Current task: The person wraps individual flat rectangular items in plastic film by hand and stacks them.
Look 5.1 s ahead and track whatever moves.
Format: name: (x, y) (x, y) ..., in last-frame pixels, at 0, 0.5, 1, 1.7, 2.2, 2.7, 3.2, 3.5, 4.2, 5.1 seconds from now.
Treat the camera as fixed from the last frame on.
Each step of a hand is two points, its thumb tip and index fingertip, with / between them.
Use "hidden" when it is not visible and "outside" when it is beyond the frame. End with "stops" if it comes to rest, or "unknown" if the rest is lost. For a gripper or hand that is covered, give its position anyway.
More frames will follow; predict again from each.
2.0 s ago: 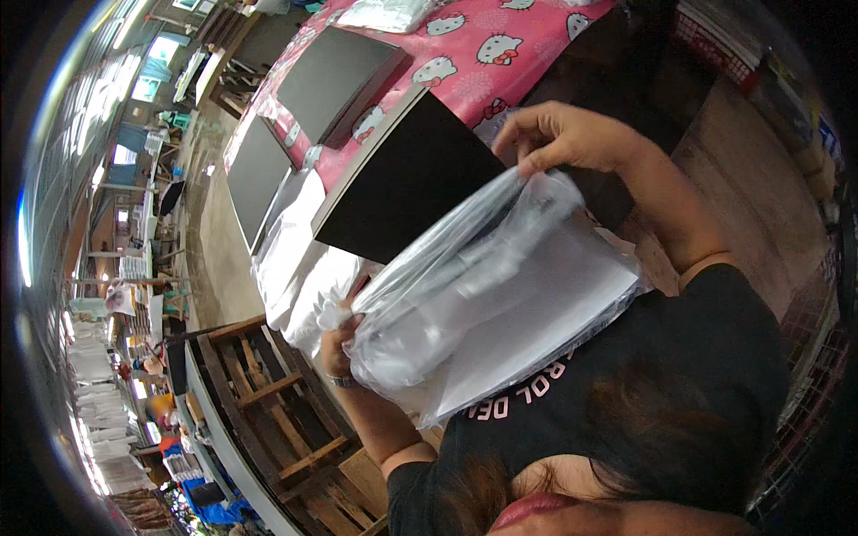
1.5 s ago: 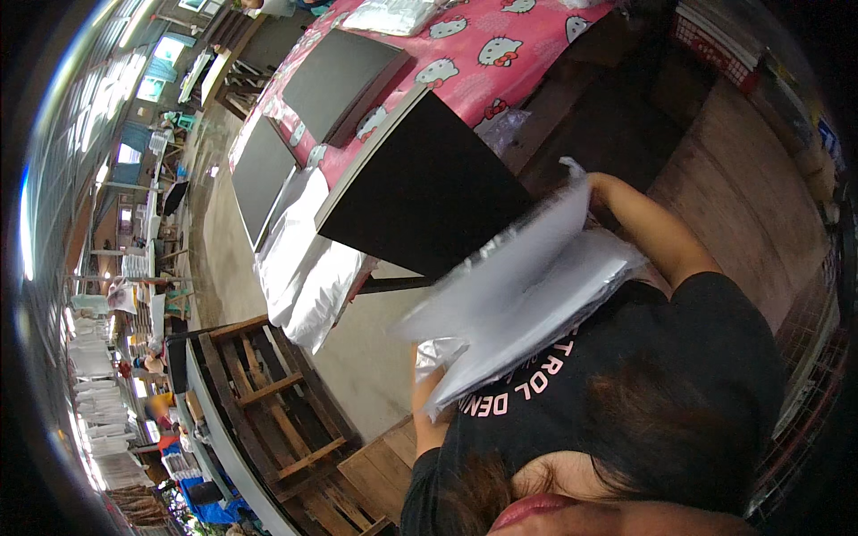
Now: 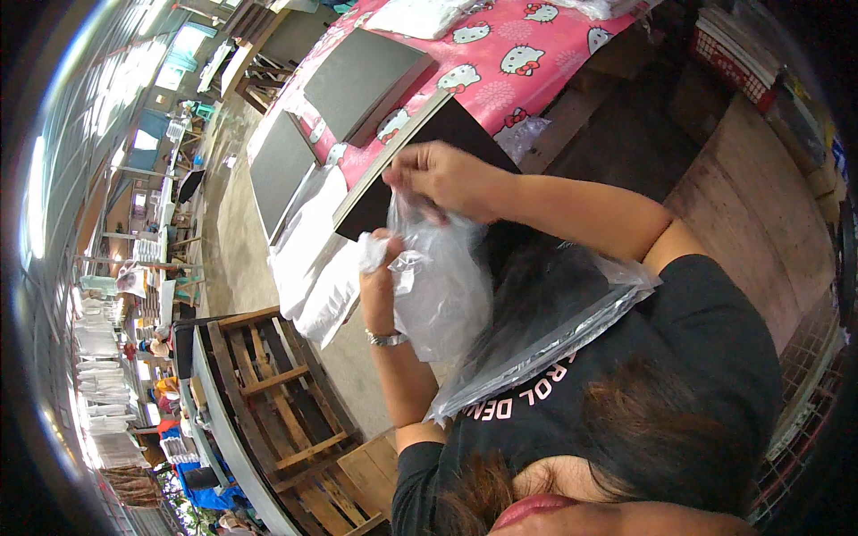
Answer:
bunch of clear plastic bags: (432, 284) (433, 294) (467, 244) (427, 252) (435, 331) (455, 340) (405, 276) (425, 270) (440, 245) (434, 245)
black and white board: (449, 141) (449, 141) (449, 141) (435, 178) (481, 268) (492, 272) (538, 313) stops
left hand: (386, 248)/(381, 229) (353, 319)/(358, 291) (412, 310)/(415, 279) (362, 244)/(343, 231) (411, 315)/(413, 312) (427, 298)/(430, 301) (368, 258)/(343, 224) (384, 235)/(360, 205) (395, 215)/(374, 207) (393, 217)/(375, 208)
right hand: (389, 192)/(402, 207) (490, 215)/(484, 217) (488, 112)/(475, 108) (487, 126)/(450, 95) (550, 188)/(527, 176) (559, 204)/(559, 199) (383, 221)/(383, 202) (395, 221)/(393, 206) (374, 169)/(374, 161) (374, 161)/(390, 166)

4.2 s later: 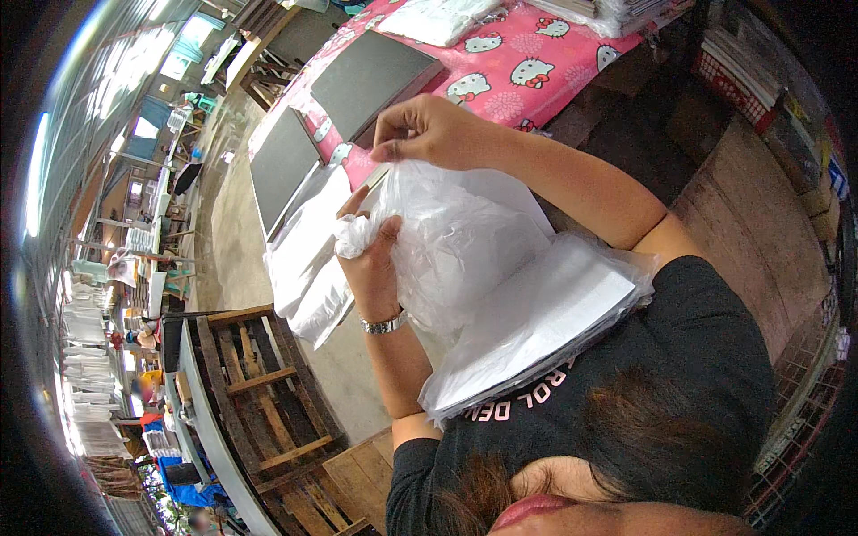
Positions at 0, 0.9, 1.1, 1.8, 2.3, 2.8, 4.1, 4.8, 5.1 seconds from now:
bunch of clear plastic bags: (442, 248) (436, 248) (395, 313) (448, 279) (466, 250) (433, 275) (403, 304) (448, 280) (454, 270)
black and white board: (476, 201) (476, 201) (476, 201) (476, 201) (476, 201) (453, 236) (545, 318) stops
left hand: (399, 216)/(378, 207) (396, 219)/(378, 209) (339, 283)/(356, 269) (388, 325)/(406, 311) (382, 308)/(384, 279) (374, 289)/(348, 268) (380, 294)/(338, 239) (410, 320)/(410, 302) (422, 343)/(421, 323)
right hand: (382, 168)/(381, 160) (382, 161)/(397, 167) (443, 289)/(453, 283) (527, 204)/(528, 199) (525, 127)/(466, 93) (516, 162)/(493, 141) (414, 248)/(386, 226) (495, 131)/(491, 167) (503, 176)/(493, 176)

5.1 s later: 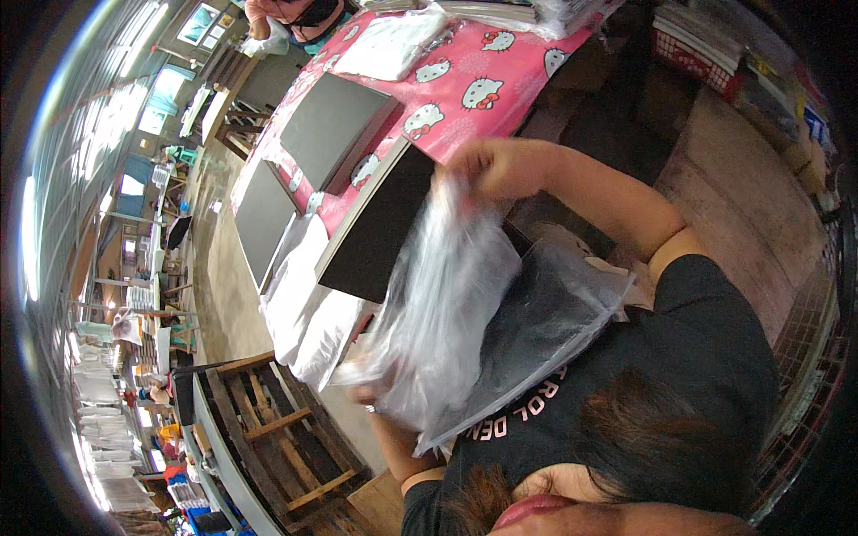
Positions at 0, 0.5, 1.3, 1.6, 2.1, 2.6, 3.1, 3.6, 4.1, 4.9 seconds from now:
bunch of clear plastic bags: (432, 306) (446, 289) (403, 300) (410, 342) (395, 339) (378, 336) (406, 307) (408, 310) (408, 333) (421, 285)
black and white board: (386, 225) (386, 225) (418, 239) (442, 285) (495, 313) (490, 356) stops
left hand: (416, 375)/(414, 355) (402, 362)/(408, 341) (349, 301)/(315, 286) (359, 363)/(364, 370) (470, 338)/(472, 338) (368, 332)/(343, 304) (366, 292)/(347, 275) (355, 315)/(370, 313) (396, 371)/(395, 355) (349, 324)/(347, 306)
right hand: (457, 214)/(449, 215) (461, 169)/(427, 161) (445, 173)/(417, 149) (486, 218)/(452, 183) (553, 240)/(552, 243) (374, 321)/(338, 289) (375, 264)/(380, 255) (371, 268)/(364, 268) (445, 265)/(445, 268) (459, 182)/(420, 157)

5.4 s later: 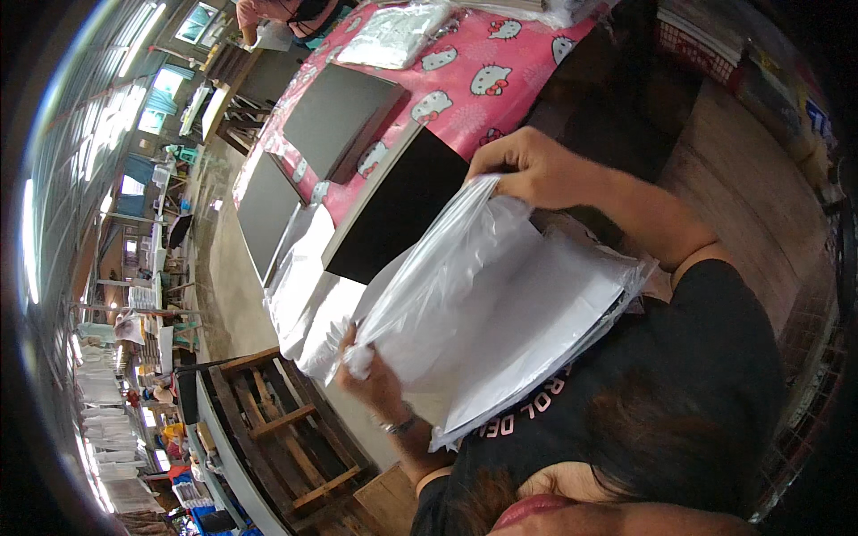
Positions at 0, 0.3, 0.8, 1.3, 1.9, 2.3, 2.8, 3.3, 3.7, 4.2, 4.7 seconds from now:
bunch of clear plastic bags: (422, 301) (423, 378) (408, 366) (403, 309) (408, 318) (445, 299) (402, 320) (446, 268) (406, 277) (411, 349) (437, 360)
black and white board: (436, 268) (475, 295) (539, 326) stops
black and white board: (399, 201) (399, 201) (399, 201) (399, 201) (399, 201) (399, 201) (399, 201) (399, 201) (419, 217) (447, 275) (448, 253)
left hand: (363, 343)/(344, 331) (420, 340)/(421, 340) (363, 331)/(368, 334) (361, 294)/(326, 262) (337, 327)/(351, 307) (420, 345)/(430, 333) (337, 357)/(349, 334) (423, 354)/(429, 341) (339, 292)/(323, 279) (373, 355)/(375, 350) (424, 314)/(424, 315)
right hand: (488, 195)/(464, 181) (538, 225)/(511, 218) (508, 199)/(507, 194) (380, 259)/(361, 244) (464, 274)/(461, 280) (453, 142)/(441, 147) (477, 238)/(459, 234) (444, 132)/(423, 134) (450, 155)/(413, 134) (504, 189)/(499, 186) (524, 195)/(509, 188)

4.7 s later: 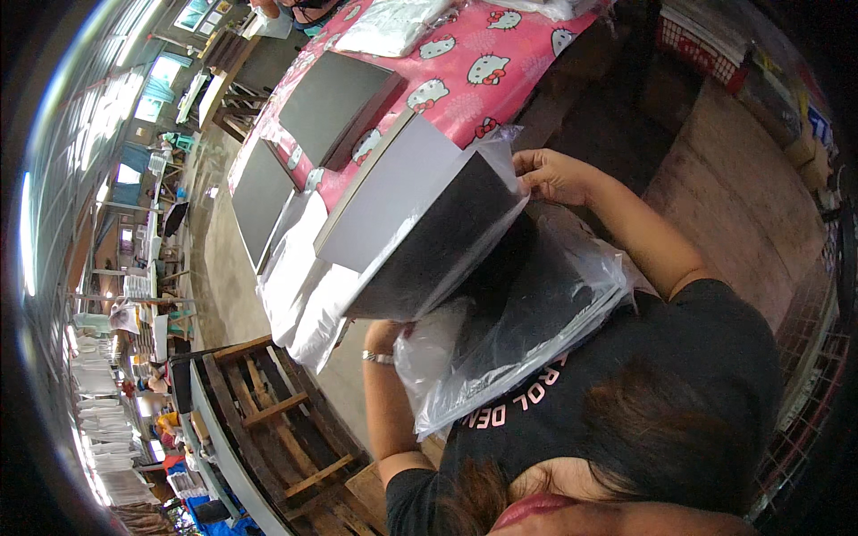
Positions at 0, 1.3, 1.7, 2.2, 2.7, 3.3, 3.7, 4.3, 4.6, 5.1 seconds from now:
bunch of clear plastic bags: (429, 348) (407, 287) (407, 284) (411, 280) (448, 277) (447, 268) (442, 258) (408, 304) (413, 374) (401, 364)
black and white board: (442, 241) (514, 314) stops
black and white board: (395, 188) (395, 188) (395, 188) (395, 188) (395, 188) (395, 188) (395, 188) (424, 257) (475, 280) (497, 299)
left hand: (418, 302)/(417, 303) (372, 249)/(366, 249) (373, 250)/(357, 242) (379, 241)/(364, 234) (379, 332)/(385, 319) (397, 359)/(412, 342) (366, 333)/(371, 306) (356, 326)/(332, 317) (402, 331)/(409, 333) (445, 319)/(450, 317)
right hand: (520, 185)/(505, 178) (382, 239)/(381, 228) (393, 235)/(387, 229) (381, 208)/(387, 201) (443, 187)/(438, 208) (473, 143)/(453, 142) (485, 139)/(434, 122) (489, 175)/(460, 156) (531, 193)/(506, 184) (544, 222)/(531, 221)

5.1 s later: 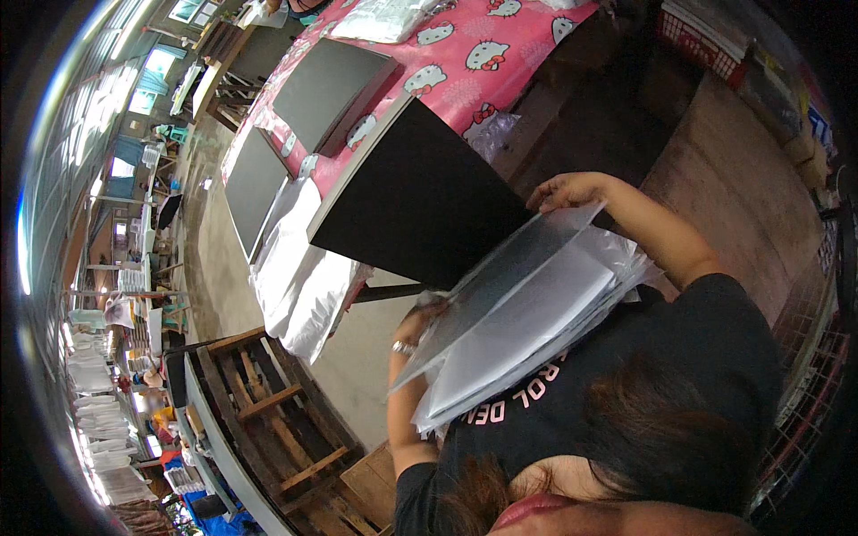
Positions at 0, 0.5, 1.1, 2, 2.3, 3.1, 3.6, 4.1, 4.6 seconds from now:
bunch of clear plastic bags: (398, 353) (386, 343) (407, 272) (451, 267) (458, 244) (391, 248) (414, 337) (403, 311) (389, 277)
black and white board: (496, 288) (519, 306) (533, 297) (533, 297) (533, 297) (533, 297) (533, 297) hidden hidden
black and white board: (418, 194) (418, 194) (418, 194) (418, 194) (418, 194) (426, 185) (468, 264) (504, 298) (504, 298)
left hand: (442, 308)/(447, 305) (337, 334)/(323, 325) (382, 248)/(367, 222) (375, 329)/(387, 314) (399, 340)/(404, 315) (332, 254)/(309, 242) (391, 327)/(393, 323) (410, 311)/(401, 303) (377, 281)/(345, 244)
right hand: (545, 212)/(531, 211) (537, 274)/(526, 282) (404, 235)/(384, 208) (474, 199)/(479, 214) (466, 145)/(464, 162) (448, 132)/(418, 106) (537, 192)/(512, 180) (528, 196)/(527, 189) (395, 241)/(362, 212)

